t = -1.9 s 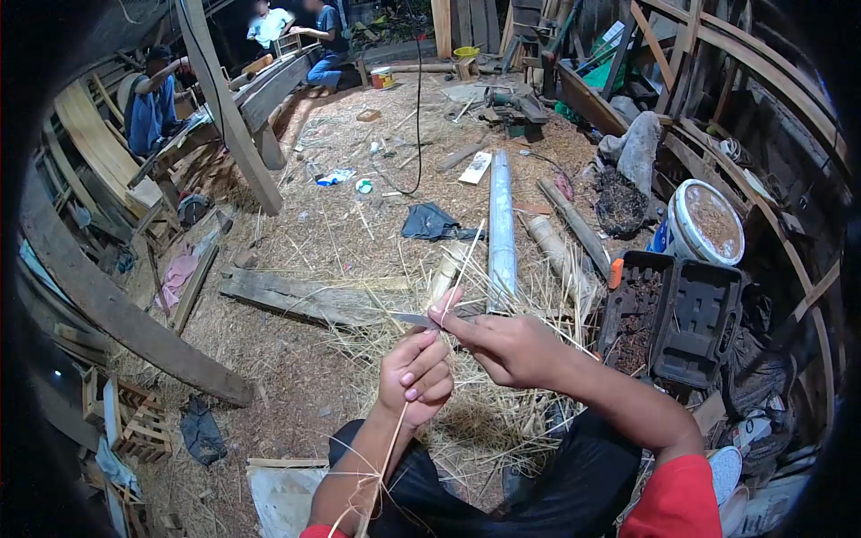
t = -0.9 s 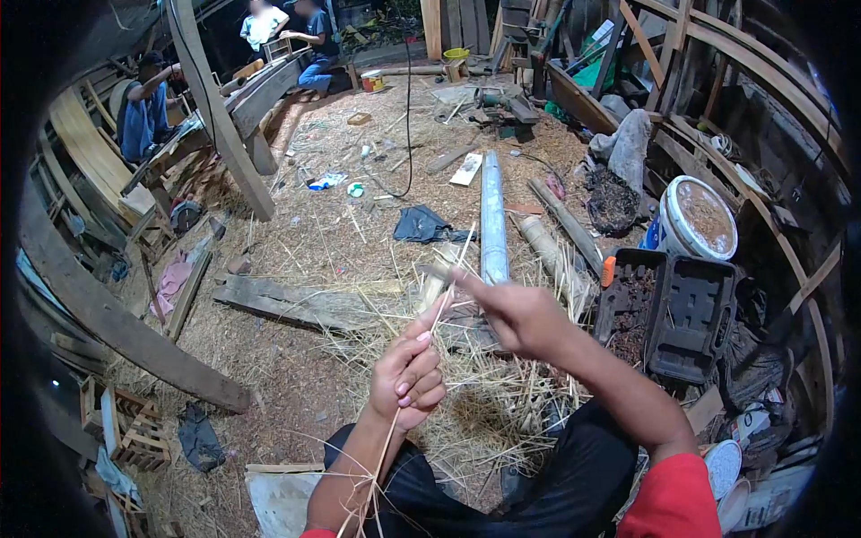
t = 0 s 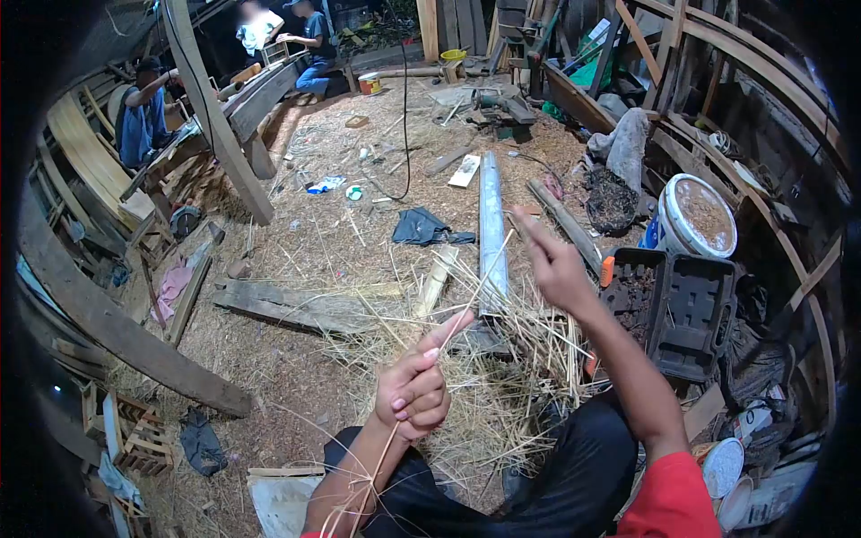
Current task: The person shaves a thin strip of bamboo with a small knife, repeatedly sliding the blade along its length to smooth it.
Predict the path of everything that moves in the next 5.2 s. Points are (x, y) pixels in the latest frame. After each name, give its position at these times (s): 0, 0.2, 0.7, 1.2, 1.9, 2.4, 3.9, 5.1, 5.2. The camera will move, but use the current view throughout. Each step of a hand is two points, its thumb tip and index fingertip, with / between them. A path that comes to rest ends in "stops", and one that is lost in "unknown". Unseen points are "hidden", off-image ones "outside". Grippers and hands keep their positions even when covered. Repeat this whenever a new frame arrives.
thin bamboo strip: (418, 383) (415, 381) (420, 388) (416, 384) (454, 393) (446, 391) (428, 384) (453, 389) (437, 387)
small knife: (526, 237) (525, 243) (519, 234) (457, 295) (530, 253) (487, 272) (509, 258) (511, 245) (498, 270)
left hand: (430, 353)/(461, 314) (428, 339)/(449, 302) (437, 348)/(458, 312) (430, 343)/(451, 309) (472, 357)/(480, 325) (452, 353)/(467, 316) (438, 354)/(457, 312) (463, 361)/(476, 319) (447, 354)/(454, 310)
right hand: (529, 250)/(515, 214) (525, 267)/(505, 228) (522, 262)/(506, 221) (490, 320)/(452, 281) (506, 254)/(505, 257) (489, 285)/(483, 256) (512, 285)/(493, 242) (500, 258)/(499, 236) (488, 293)/(485, 248)

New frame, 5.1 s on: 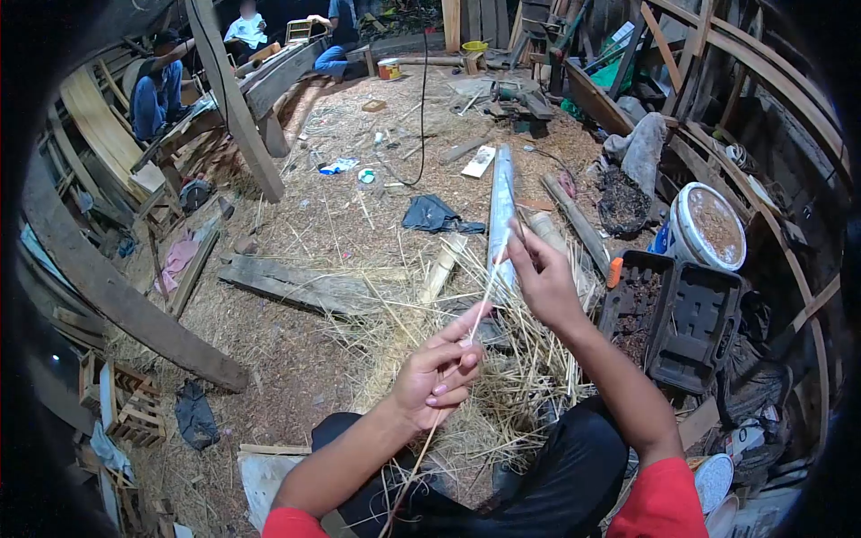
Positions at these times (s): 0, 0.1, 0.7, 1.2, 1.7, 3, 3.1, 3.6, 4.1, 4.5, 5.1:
thin bamboo strip: (452, 377) (437, 372) (451, 387) (453, 384) (419, 370) (422, 374) (426, 380) (421, 374) (420, 358) (457, 233) (529, 219)
small knife: (522, 235) (507, 259) (560, 232) (538, 249) (453, 296) (450, 308) (484, 270) (455, 308) (523, 274) (516, 256) (551, 236)
left hand: (465, 348)/(481, 307) (449, 339)/(460, 296) (464, 370)/(473, 325) (458, 356)/(484, 319) (424, 334)/(441, 294) (434, 338)/(449, 301) (438, 345)/(455, 308) (433, 337)/(448, 303) (434, 300)/(456, 294) (473, 251)/(487, 249) (467, 321)/(483, 293)
right hand: (510, 247)/(510, 225) (495, 281)/(495, 236) (547, 240)/(536, 224) (517, 250)/(508, 259) (479, 327)/(446, 280) (480, 332)/(444, 294) (501, 289)/(478, 248) (487, 321)/(453, 282) (508, 266)/(503, 245) (511, 256)/(488, 276) (535, 210)/(535, 208)

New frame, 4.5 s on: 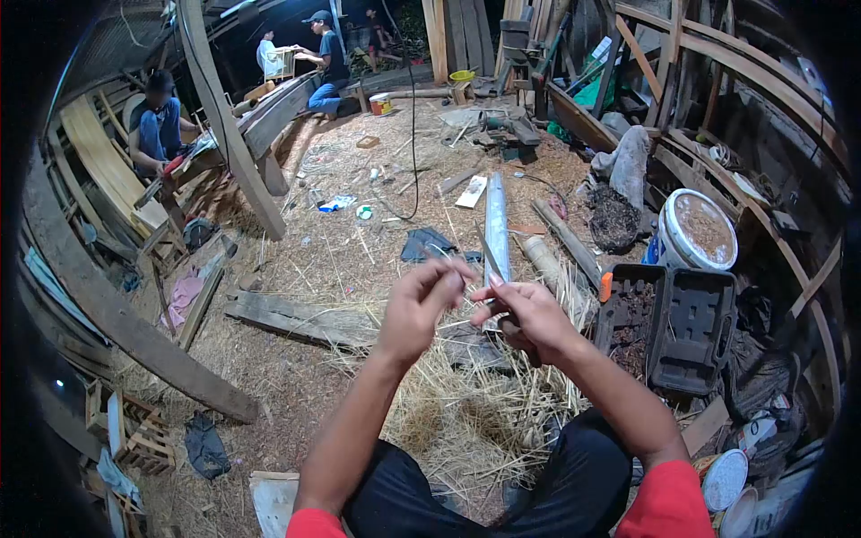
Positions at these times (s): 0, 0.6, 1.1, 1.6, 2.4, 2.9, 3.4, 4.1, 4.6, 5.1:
thin bamboo strip: (444, 262) (509, 245) (520, 260) (458, 195) (472, 222) (521, 256) (492, 233) (503, 232) (495, 223) (513, 242)
small knife: (499, 280) (534, 259) (552, 259) (449, 298) (452, 303) (538, 241) (467, 284) (463, 299) (465, 296) (556, 233)
left hand: (458, 278)/(470, 275) (457, 340)/(471, 315) (463, 356)/(482, 338) (432, 308)/(444, 283) (431, 330)/(462, 281) (470, 346)/(492, 310) (438, 321)/(463, 289) (445, 317)/(466, 291) (441, 316)/(458, 294) (453, 333)/(476, 298)
right hand: (495, 280)/(475, 300) (516, 236)/(517, 234) (540, 230)/(538, 227) (465, 313)/(449, 271) (480, 324)/(445, 292) (531, 240)/(521, 228) (486, 306)/(461, 269) (480, 320)/(457, 284) (486, 323)/(460, 279) (555, 242)/(551, 213)

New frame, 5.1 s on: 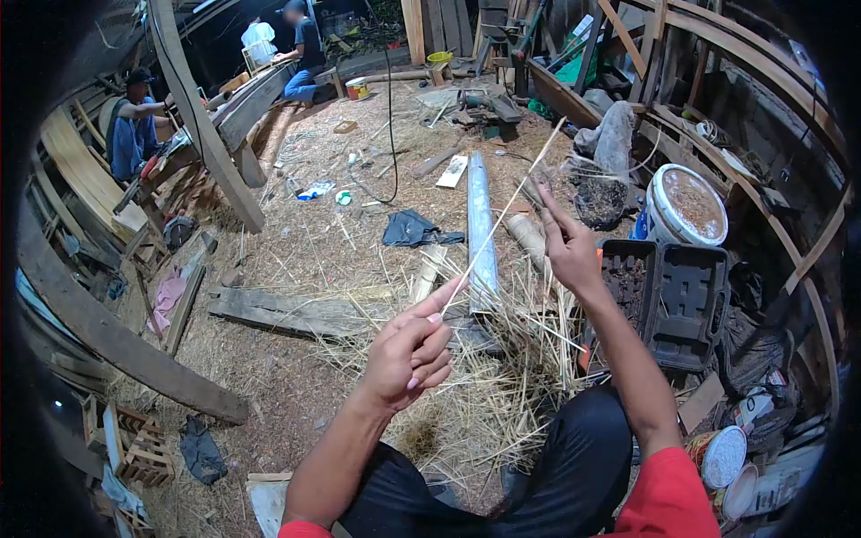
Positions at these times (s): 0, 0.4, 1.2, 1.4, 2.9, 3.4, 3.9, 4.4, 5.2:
thin bamboo strip: (500, 218) (488, 207) (489, 215) (493, 213) (506, 201) (518, 243) (395, 255) (396, 257) (383, 326)
small knife: (545, 208) (459, 275) (456, 283) (454, 279) (451, 296) (563, 212) (485, 280) (484, 284) (491, 264)
left hand: (439, 320)/(462, 281) (430, 307)/(452, 276) (429, 306)/(454, 273) (421, 310)/(451, 273) (444, 309)/(464, 282) (450, 330)/(470, 298) (402, 266)/(412, 260) (419, 271)/(431, 264) (389, 311)/(404, 301)
right hand: (544, 218)/(538, 187) (480, 297)/(452, 258) (489, 297)/(460, 258) (488, 296)/(454, 255) (476, 315)/(445, 273) (562, 216)/(559, 186) (464, 284)/(461, 283) (459, 293)/(460, 290) (473, 265)/(472, 248)

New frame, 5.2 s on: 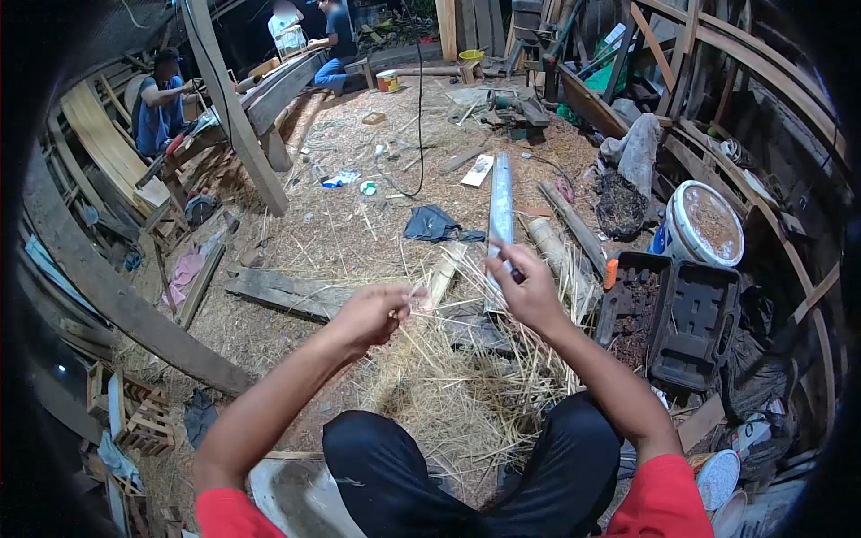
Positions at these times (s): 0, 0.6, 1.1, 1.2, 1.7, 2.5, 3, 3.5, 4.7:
thin bamboo strip: (400, 316) (411, 382) (415, 350) (429, 354) (419, 356) stops
small knife: (509, 265) (471, 238) (467, 239) (455, 260) (439, 280) (471, 261) (442, 291) (525, 227) (441, 294)
left hand: (406, 302)/(422, 294) (433, 285)/(441, 269) (423, 267)/(430, 237) (433, 283)/(441, 254) (427, 301)/(447, 266) (431, 302)/(446, 264) (426, 299)/(448, 266) (436, 306)/(458, 271) (438, 294)/(452, 267)
right hand: (490, 265)/(492, 248) (472, 250)/(468, 224) (477, 272)/(459, 219) (481, 288)/(456, 243) (472, 310)/(436, 272) (491, 285)/(463, 248) (478, 314)/(438, 284) (526, 234)/(519, 196) (472, 310)/(445, 272)

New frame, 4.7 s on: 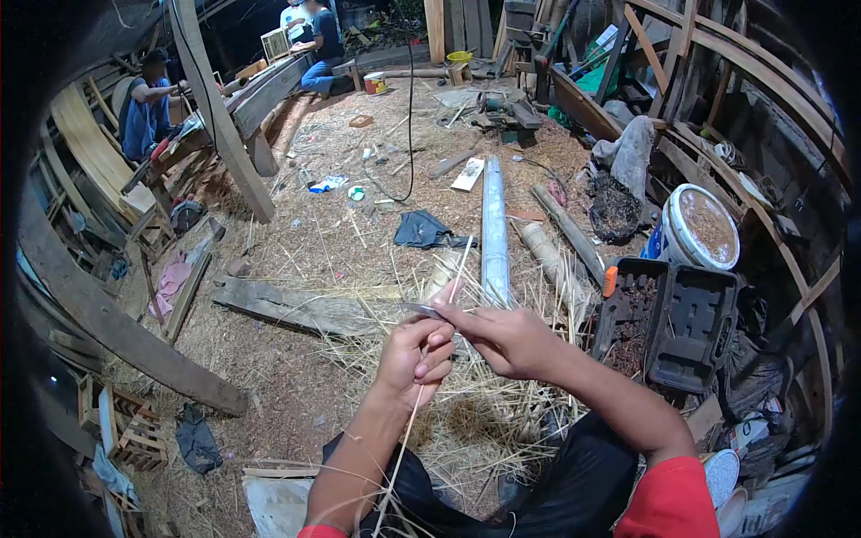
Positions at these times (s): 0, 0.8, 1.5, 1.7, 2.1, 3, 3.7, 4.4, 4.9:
thin bamboo strip: (422, 383) (422, 387) (421, 391) (421, 390) (429, 393) (426, 395) (421, 390) (434, 393) (435, 403)
small knife: (444, 315) (456, 308) (485, 286) (465, 305) (524, 242) (531, 244) (499, 268) (542, 253) (513, 267)
left hand: (440, 316)/(454, 285) (445, 317)/(458, 285) (451, 323)/(461, 290) (447, 324)/(459, 293) (461, 336)/(473, 300) (454, 332)/(470, 292) (446, 327)/(465, 290) (471, 338)/(481, 297) (457, 339)/(479, 302)
right hand: (477, 331)/(448, 292) (488, 330)/(454, 296) (508, 305)/(482, 264) (500, 324)/(464, 286) (526, 266)/(513, 231) (531, 259)/(521, 225) (507, 289)/(490, 247) (523, 249)/(513, 254) (489, 278)/(482, 282)

